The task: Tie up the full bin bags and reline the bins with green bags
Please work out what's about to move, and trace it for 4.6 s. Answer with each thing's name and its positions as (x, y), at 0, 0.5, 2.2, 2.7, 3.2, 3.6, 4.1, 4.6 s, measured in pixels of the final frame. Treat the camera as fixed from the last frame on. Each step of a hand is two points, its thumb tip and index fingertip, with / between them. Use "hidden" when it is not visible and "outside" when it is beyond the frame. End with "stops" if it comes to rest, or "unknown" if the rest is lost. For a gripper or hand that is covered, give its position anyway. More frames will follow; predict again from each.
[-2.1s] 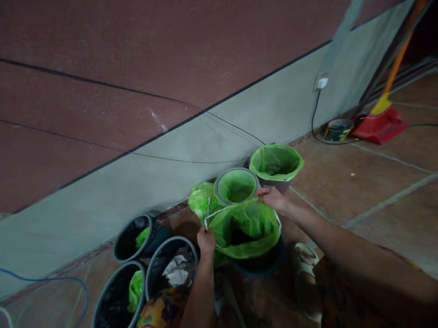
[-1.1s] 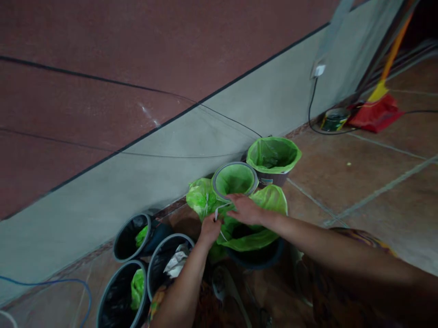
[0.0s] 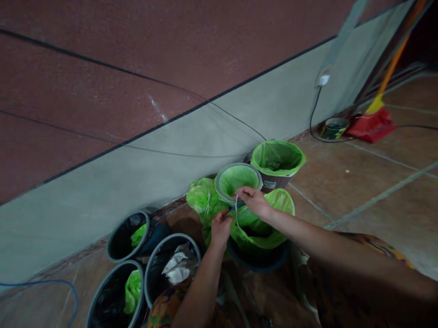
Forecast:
green bin bag with white drawstring: (264, 224) (265, 229) (257, 231) (250, 228) (250, 237) (244, 233) (246, 236) (253, 233)
left hand: (231, 218)/(231, 210) (224, 216)/(227, 209) (213, 225)/(218, 224) (211, 209)/(215, 212) (218, 196)/(224, 201) (223, 198)/(225, 189) (226, 195)/(236, 201) (246, 208)/(250, 213)
right hand: (238, 193)/(234, 198) (238, 216)/(230, 211) (288, 229)/(296, 232) (262, 193)/(265, 199) (262, 191)/(260, 190) (258, 189)/(250, 182) (230, 207)/(238, 214) (245, 184)/(250, 184)

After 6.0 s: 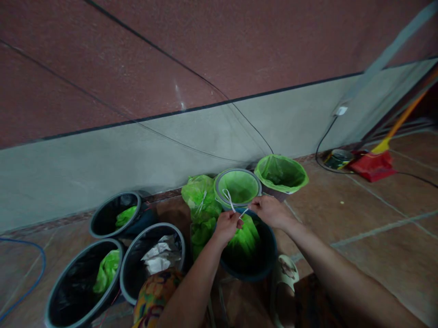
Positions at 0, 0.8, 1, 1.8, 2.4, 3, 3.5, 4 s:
left hand: (243, 212)/(243, 219) (246, 228)/(253, 231) (243, 225)/(249, 225) (241, 216)/(241, 222) (236, 217)/(234, 226) (248, 219)/(244, 221) (240, 213)/(240, 215) (240, 220)/(237, 218)
right hand: (250, 207)/(252, 212) (245, 213)/(238, 218) unknown

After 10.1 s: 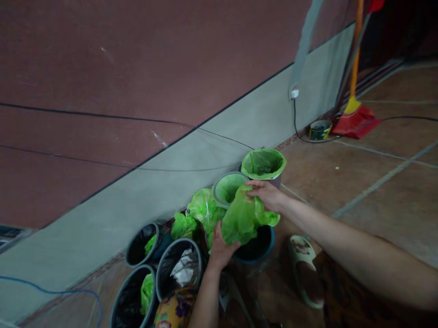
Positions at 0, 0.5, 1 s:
empty green bin bag: (245, 217) (236, 224) (209, 215)
left hand: (236, 243)/(221, 222) (196, 237)/(196, 238) (165, 239)/(168, 236)
right hand: (245, 194)/(244, 184) (267, 179)/(261, 173) unknown

